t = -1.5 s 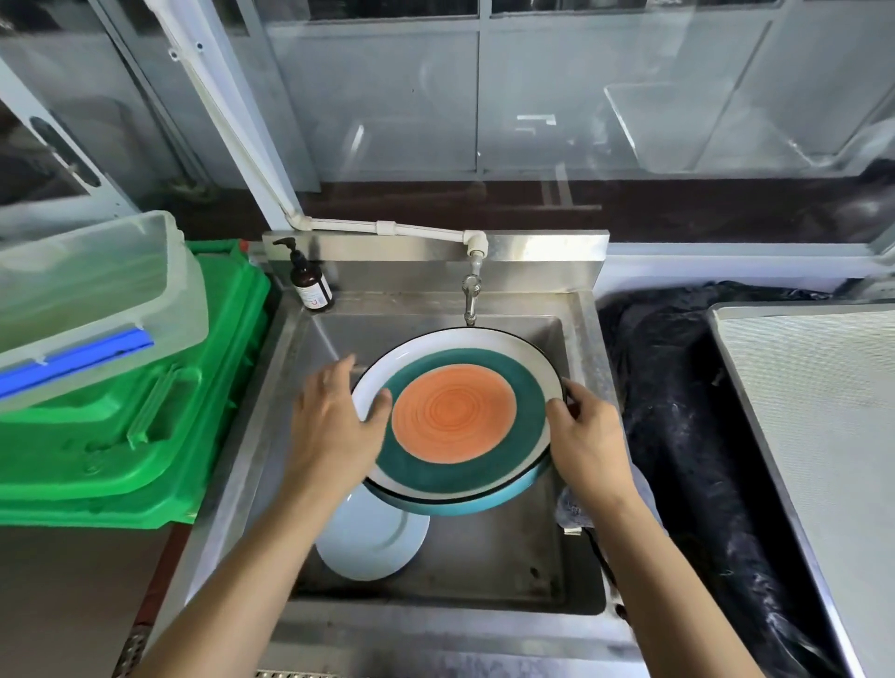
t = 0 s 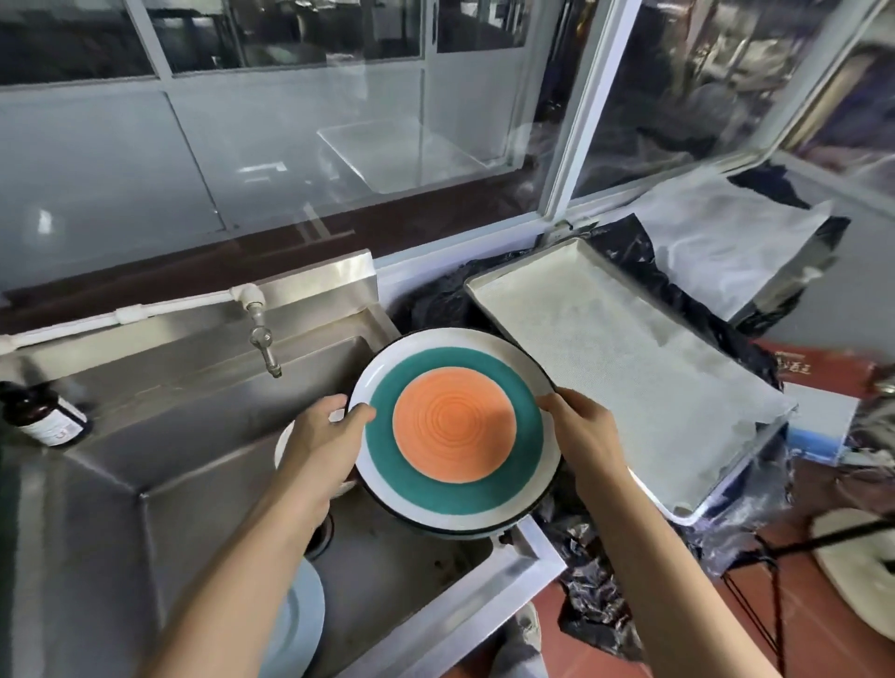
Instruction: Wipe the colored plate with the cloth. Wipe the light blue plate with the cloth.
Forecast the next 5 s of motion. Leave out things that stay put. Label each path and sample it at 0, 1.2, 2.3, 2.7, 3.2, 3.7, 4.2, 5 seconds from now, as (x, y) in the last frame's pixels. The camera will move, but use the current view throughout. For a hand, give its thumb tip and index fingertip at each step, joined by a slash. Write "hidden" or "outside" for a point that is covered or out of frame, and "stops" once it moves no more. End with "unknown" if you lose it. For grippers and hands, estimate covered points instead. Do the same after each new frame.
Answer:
orange, teal and white plate: (454, 426) (576, 354) (639, 431) (647, 423) (656, 415) (656, 415) (656, 415) hidden
left hand: (377, 397)/(357, 384) (568, 317)/(556, 314) (641, 411)/(614, 400) (639, 396)/(632, 388) (602, 366)/(613, 359) (496, 403)/(508, 390) (321, 521)/(338, 502) (182, 642)/(179, 622)
right hand: (545, 399)/(537, 406) (656, 306)/(648, 312) (730, 389)/(721, 394) (713, 374)/(707, 364) (641, 343)/(628, 329) (529, 366)/(512, 353) (383, 463)/(364, 449) (297, 544)/(279, 540)

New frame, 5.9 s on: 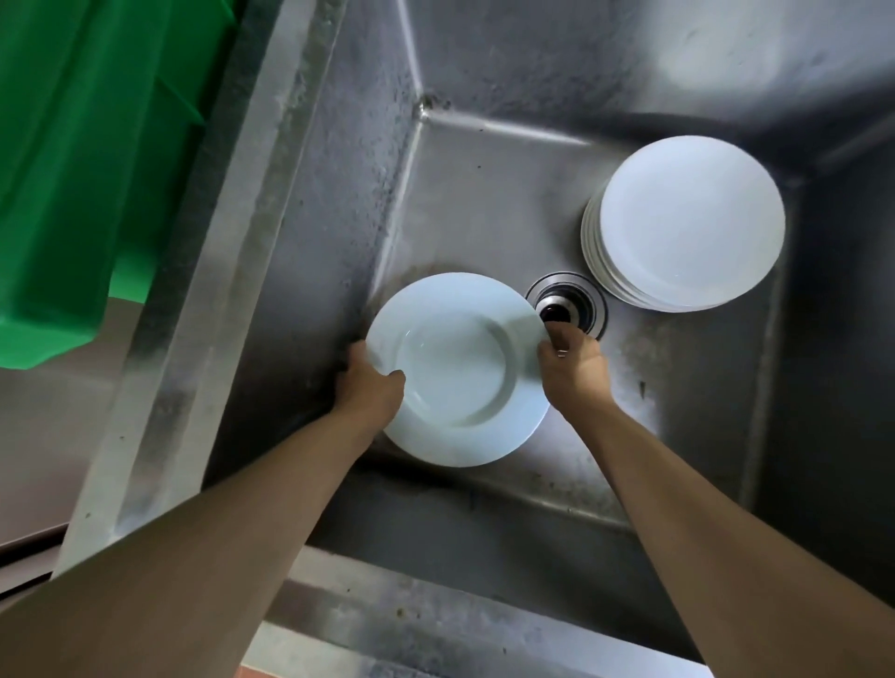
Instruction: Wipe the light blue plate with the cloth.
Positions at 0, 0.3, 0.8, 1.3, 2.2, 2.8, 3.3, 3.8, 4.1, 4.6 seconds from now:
light blue plate: (457, 369) (478, 363) (521, 390) (537, 391) (580, 342) (651, 308) (818, 358) outside outside hidden
left hand: (399, 376)/(368, 340) (405, 362)/(388, 318) (414, 350)/(412, 346) (430, 333)/(432, 323) (470, 283)/(496, 284) (537, 203)/(581, 227) (738, 192)/(721, 265) outside unknown
right hand: (548, 348)/(534, 336) (585, 345)/(581, 333) (637, 385)/(632, 389) (648, 416)/(653, 430) (751, 396)/(731, 399) (836, 416)/(814, 421) outside outside unknown

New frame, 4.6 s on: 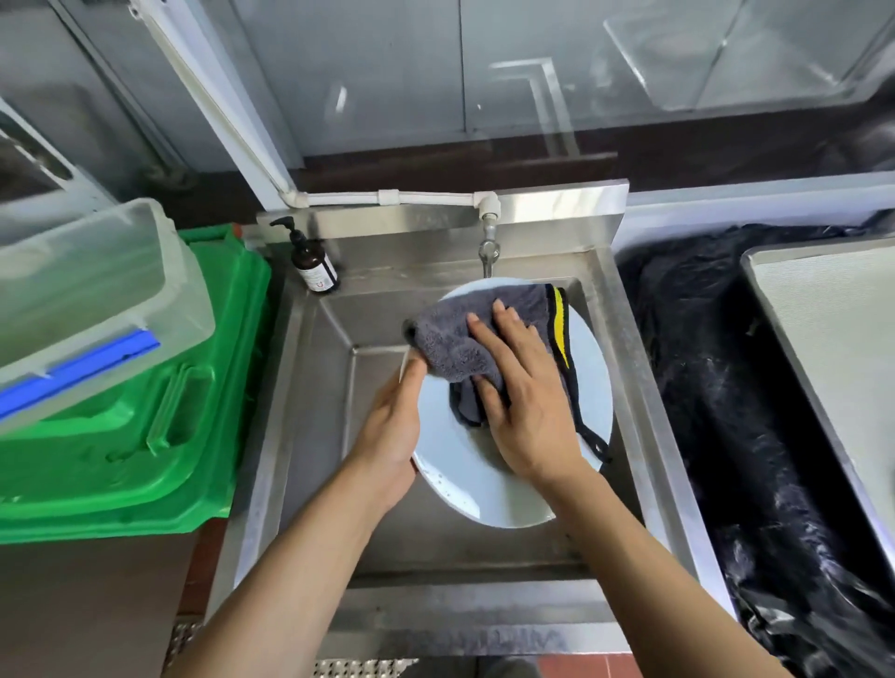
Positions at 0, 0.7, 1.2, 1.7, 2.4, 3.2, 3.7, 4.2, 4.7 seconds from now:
light blue plate: (506, 405) (497, 334) (474, 361) (477, 367) (490, 389) (471, 365) (449, 334) (456, 364) (465, 353)
gray cloth with yellow stripe: (492, 343) (454, 350) (536, 378) (500, 362) (460, 321) (437, 302) (472, 413) (571, 278) (450, 333)
left hand: (427, 350)/(456, 356) (418, 298)/(466, 327) (385, 303)/(425, 313) (408, 311)/(440, 312) (397, 329)/(434, 323) (387, 289)/(430, 296) (355, 276)/(401, 289) (374, 291)/(419, 295) (367, 279)/(420, 306)
right hand: (481, 369)/(480, 317) (452, 388)/(448, 335) (519, 414)/(533, 365) (466, 393)/(479, 328) (437, 349)/(442, 271) (427, 317)/(441, 262) (464, 454)/(458, 395) (567, 286)/(579, 249) (424, 387)/(407, 324)

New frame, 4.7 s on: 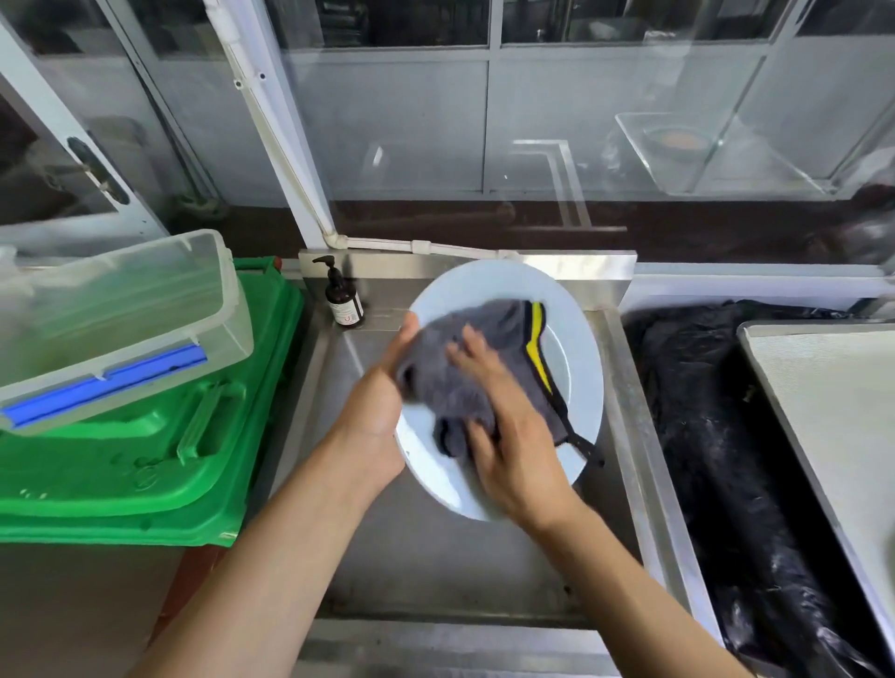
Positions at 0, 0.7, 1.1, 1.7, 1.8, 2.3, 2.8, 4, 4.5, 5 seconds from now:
light blue plate: (501, 387) (484, 372) (516, 393) (488, 386) (493, 399) (490, 401) (474, 366) (504, 389) (502, 388) (502, 402)
gray cloth with yellow stripe: (482, 370) (494, 423) (513, 386) (518, 423) (536, 399) (548, 335) (514, 453) (618, 443) (609, 450) (643, 336)
left hand: (427, 317)/(462, 344) (415, 309)/(450, 324) (450, 323)/(486, 349) (425, 317)/(454, 327) (436, 327)/(464, 338) (421, 324)/(458, 331) (403, 296)/(432, 304) (386, 363)/(401, 373) (381, 340)/(421, 349) (406, 333)/(423, 377)
right hand: (463, 415)/(453, 358) (484, 465)/(467, 412) (491, 400)/(494, 344) (514, 452)/(508, 409) (530, 419)/(527, 371) (565, 354)/(569, 301) (502, 488)/(502, 430) (595, 397)/(587, 381) (595, 396)/(588, 393) (611, 355)/(614, 325)

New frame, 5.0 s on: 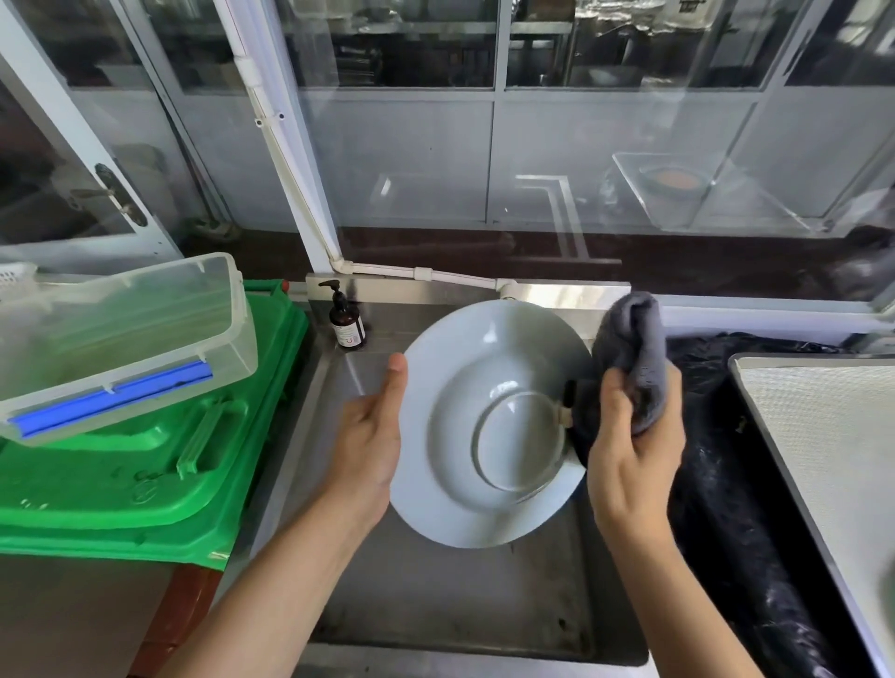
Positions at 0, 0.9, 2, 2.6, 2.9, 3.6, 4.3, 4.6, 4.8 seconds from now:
light blue plate: (492, 422) (457, 421) (465, 371) (470, 393) (463, 389) (466, 396) (463, 411) (472, 381) (473, 366)
gray cloth with yellow stripe: (625, 363) (497, 357) (504, 471) (529, 364) (524, 384) (516, 331) (501, 326) (563, 368) (556, 427)
left hand: (403, 355)/(419, 397) (420, 343)/(419, 423) (355, 308)/(389, 339) (375, 317)/(397, 349) (365, 320)/(389, 344) (393, 316)/(423, 350) (397, 320)/(428, 350) (372, 306)/(407, 332) (363, 302)/(400, 325)
right hand: (595, 381)/(599, 352) (474, 391)/(491, 326) (500, 511)/(506, 454) (497, 407)/(500, 350) (507, 420)/(511, 371) (499, 337)/(495, 298) (463, 354)/(454, 309) (569, 361)/(577, 327) (547, 439)/(576, 392)

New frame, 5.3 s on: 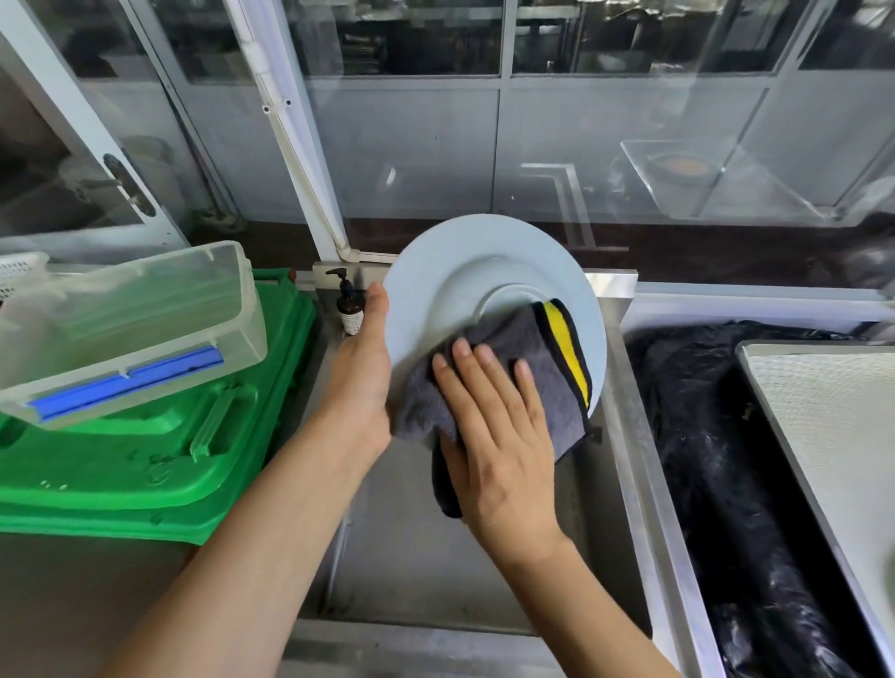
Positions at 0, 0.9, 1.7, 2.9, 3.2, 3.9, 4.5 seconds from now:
light blue plate: (492, 322) (483, 398) (480, 389) (562, 430) (522, 454) (496, 438) (523, 463)
gray cloth with yellow stripe: (496, 380) (538, 361) (576, 505) (693, 538) stops
left hand: (380, 283)/(413, 311) (405, 318)/(421, 353) (403, 331)/(419, 349) (547, 404)/(505, 462) (571, 478)/(531, 488) (433, 429)/(421, 396) (440, 419)/(454, 427)
right hand: (456, 410)/(453, 356) (536, 338)/(529, 315) (619, 481)/(605, 492) (608, 370)/(586, 421) (594, 446)/(585, 459) (575, 477)/(563, 458) (622, 505)/(626, 475)

